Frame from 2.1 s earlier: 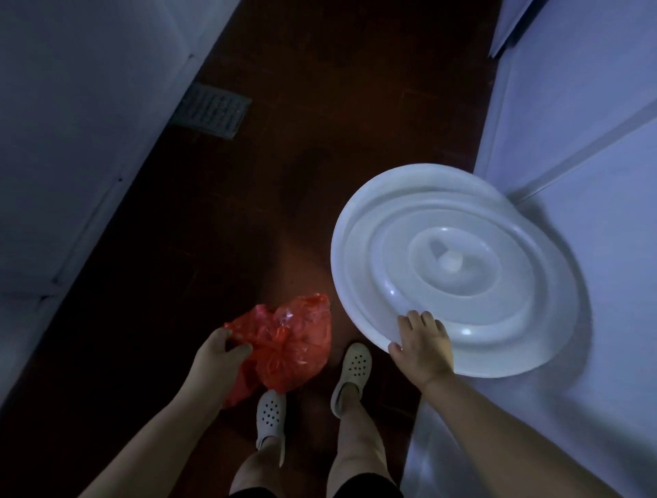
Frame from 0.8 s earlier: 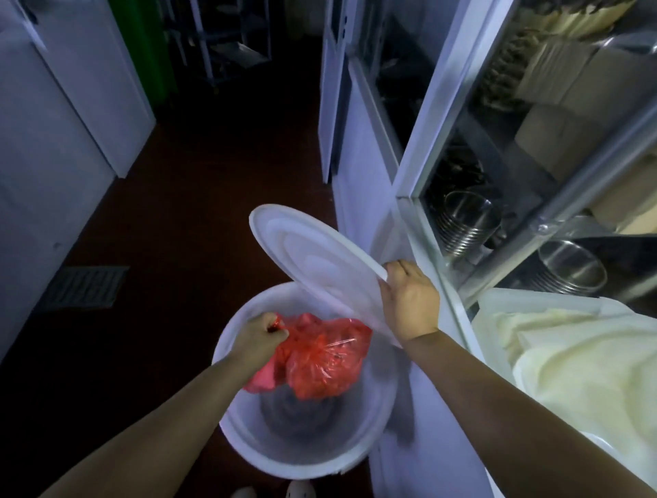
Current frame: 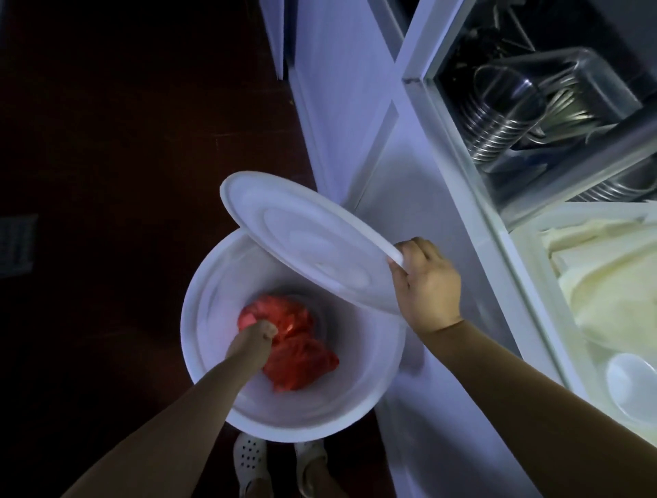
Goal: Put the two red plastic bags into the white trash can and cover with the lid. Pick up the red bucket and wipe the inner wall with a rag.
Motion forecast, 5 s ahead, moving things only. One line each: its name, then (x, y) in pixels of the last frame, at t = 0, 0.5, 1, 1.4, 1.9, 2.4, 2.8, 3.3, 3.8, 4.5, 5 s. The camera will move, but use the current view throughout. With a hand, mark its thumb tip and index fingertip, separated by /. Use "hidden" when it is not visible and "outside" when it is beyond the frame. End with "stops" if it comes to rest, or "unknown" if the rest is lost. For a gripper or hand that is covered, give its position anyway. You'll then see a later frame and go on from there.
red plastic bags: (286, 341) (244, 389) (244, 389) hidden hidden hidden hidden hidden hidden hidden hidden
round white lid: (316, 244) (283, 299) (278, 382) (292, 374) (296, 336) (292, 334) (267, 363) (267, 363) hidden hidden hidden
left hand: (270, 331)/(275, 334) (214, 280)/(218, 254) (241, 415)/(254, 380) outside/(252, 467) (247, 461)/(256, 428) (239, 435)/(249, 421) (158, 435)/(159, 424) outside unknown
right hand: (398, 254)/(400, 257) (351, 311)/(345, 302) (293, 433)/(299, 418) (318, 493)/(299, 457) (318, 448)/(306, 418) (320, 420)/(308, 400) (280, 411)/(271, 394) outside unknown

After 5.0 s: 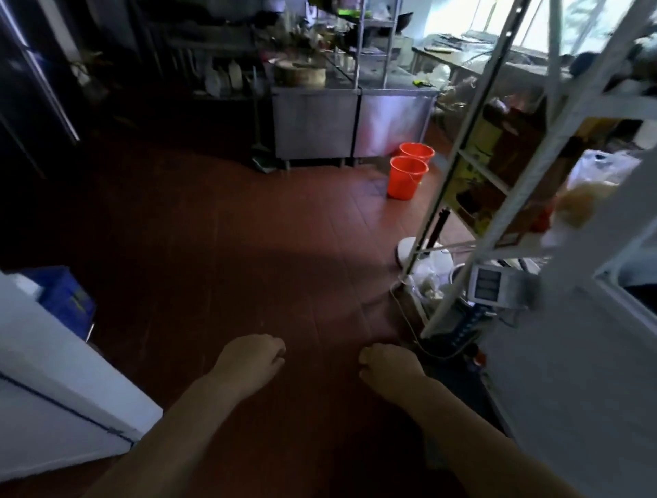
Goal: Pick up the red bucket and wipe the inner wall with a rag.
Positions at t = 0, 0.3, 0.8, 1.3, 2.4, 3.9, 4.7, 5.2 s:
left hand: (285, 355)/(287, 353) (289, 280)/(289, 279) (306, 181)/(306, 183) (328, 133)/(328, 136) (363, 96)/(363, 99) (448, 103)/(449, 100) (446, 105)/(445, 101) (440, 107)/(439, 104)
right hand: (360, 365)/(362, 361) (345, 280)/(348, 279) (345, 185)/(347, 186) (361, 143)/(362, 146) (383, 106)/(384, 109) (474, 108)/(474, 110) (463, 99)/(462, 101) (446, 101)/(445, 104)

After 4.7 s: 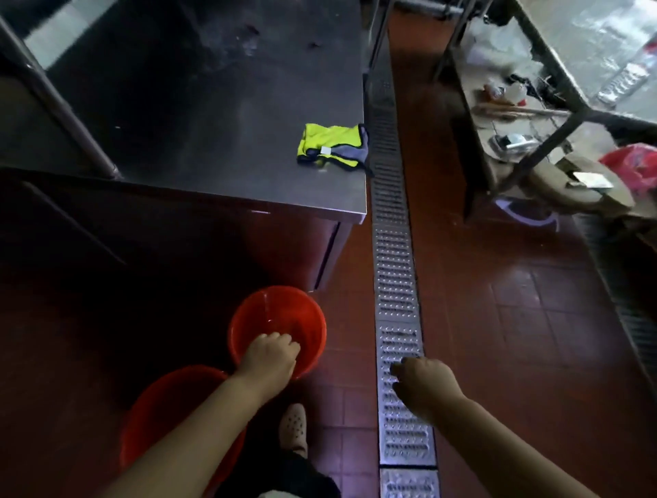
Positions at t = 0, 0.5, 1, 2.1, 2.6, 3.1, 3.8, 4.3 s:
red bucket with wire handle: (277, 327) (277, 327) (277, 327) (295, 324) (246, 294) (205, 180) (231, 85) (197, 72)
left hand: (280, 392)/(281, 375) (289, 349)/(289, 336) (305, 361)/(304, 361) (293, 366)/(279, 368) (251, 378)/(221, 410) (219, 320)/(140, 342) (256, 149)/(209, 143) (238, 122)/(199, 120)
right hand: (392, 372)/(392, 367) (361, 281)/(359, 285) (333, 313)/(330, 315) (329, 333)/(328, 331) (334, 309)/(335, 315) (365, 221)/(368, 236) (347, 117)/(345, 128) (351, 112)/(354, 112)

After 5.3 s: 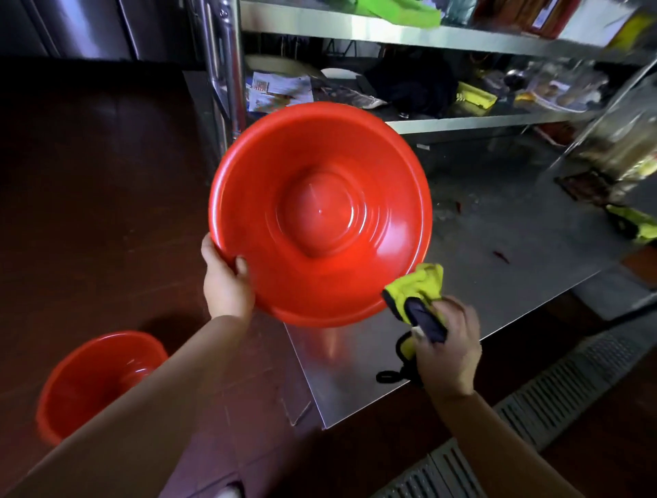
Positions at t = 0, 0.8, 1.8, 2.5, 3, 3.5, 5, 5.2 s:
red bucket with wire handle: (320, 214) (310, 249) (315, 272) (327, 254) (336, 252) (343, 259) (358, 263) (358, 257)
yellow and gray rag: (416, 306) (325, 304) (310, 330) (320, 284) (333, 266) (328, 321) (367, 320) (359, 304)
left hand: (236, 259)/(208, 234) (208, 264)/(185, 239) (215, 282)/(195, 264) (231, 292)/(225, 300) (251, 316)/(242, 298) (249, 306)/(246, 299) (260, 298)/(261, 299) (260, 286)/(258, 291)
right hand: (417, 326)/(431, 301) (280, 289)/(292, 282) (266, 339)/(269, 309) (275, 281)/(287, 258) (291, 266)/(300, 248) (289, 323)/(291, 305) (319, 308)/(345, 293) (306, 297)/(331, 277)

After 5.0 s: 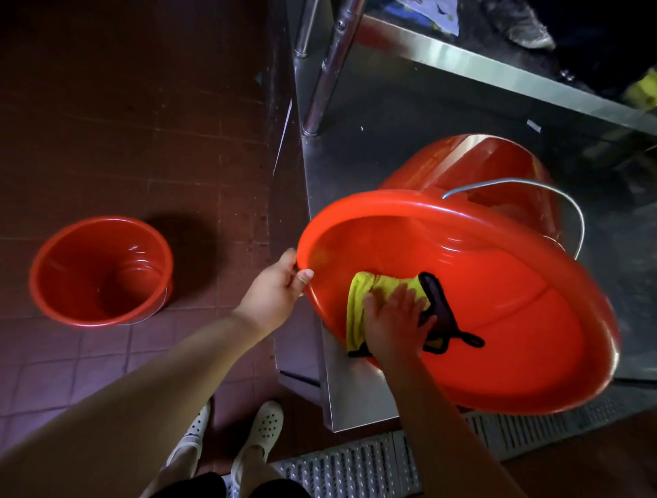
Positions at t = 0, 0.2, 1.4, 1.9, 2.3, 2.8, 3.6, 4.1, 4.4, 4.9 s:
red bucket with wire handle: (462, 275) (466, 268) (450, 245) (439, 260) (456, 275) (440, 250) (459, 274) (449, 272) (450, 276) (443, 268)
yellow and gray rag: (398, 310) (396, 289) (369, 265) (386, 243) (339, 304) (391, 237) (362, 279) (398, 252) (341, 292) (394, 257)
left hand: (312, 269)/(311, 267) (318, 254)/(311, 257) (295, 252)/(300, 253) (289, 286)/(299, 276) (298, 288)/(297, 283) (294, 228)/(296, 221) (304, 255)/(304, 252) (293, 280)/(297, 279) (289, 282)/(295, 283) (288, 230)/(283, 219)
right hand: (371, 296)/(405, 287) (357, 275)/(392, 260) (346, 265)/(358, 242) (356, 235)/(376, 222) (316, 310)/(336, 273) (370, 238)/(385, 209) (338, 285)/(356, 249) (365, 245)/(389, 228) (310, 295)/(336, 261) (371, 262)/(383, 232)

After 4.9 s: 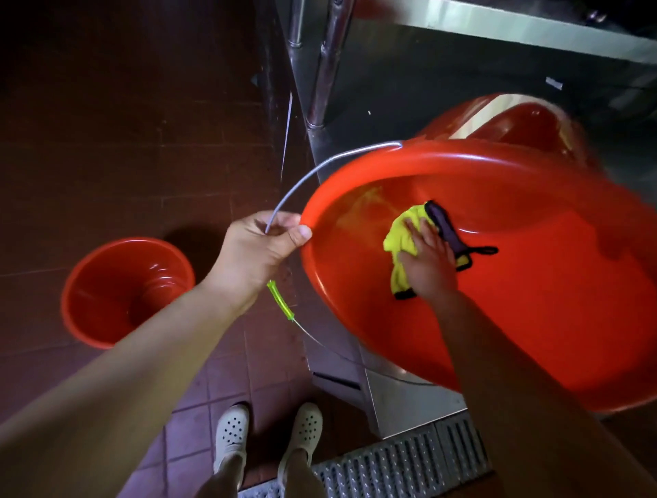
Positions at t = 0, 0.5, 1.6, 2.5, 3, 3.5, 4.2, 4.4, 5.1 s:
red bucket with wire handle: (491, 253) (499, 252) (495, 241) (490, 240) (500, 254) (507, 252) (477, 225) (470, 216) (478, 235)
yellow and gray rag: (423, 244) (404, 251) (415, 240) (434, 235) (386, 276) (437, 235) (390, 255) (416, 225) (377, 263)
left hand: (310, 231)/(303, 220) (325, 246)/(317, 245) (324, 254)/(325, 250) (318, 238)/(311, 223) (328, 253)/(317, 253) (357, 234)/(337, 212) (320, 240)/(327, 197) (310, 224)/(314, 172) (320, 245)/(314, 234)
right hand: (398, 253)/(408, 220) (373, 246)/(397, 222) (381, 238)/(404, 215) (397, 229)/(420, 210) (356, 291)/(368, 250) (408, 234)/(425, 209) (363, 267)/(373, 230) (385, 228)/(400, 203) (350, 277)/(361, 235)

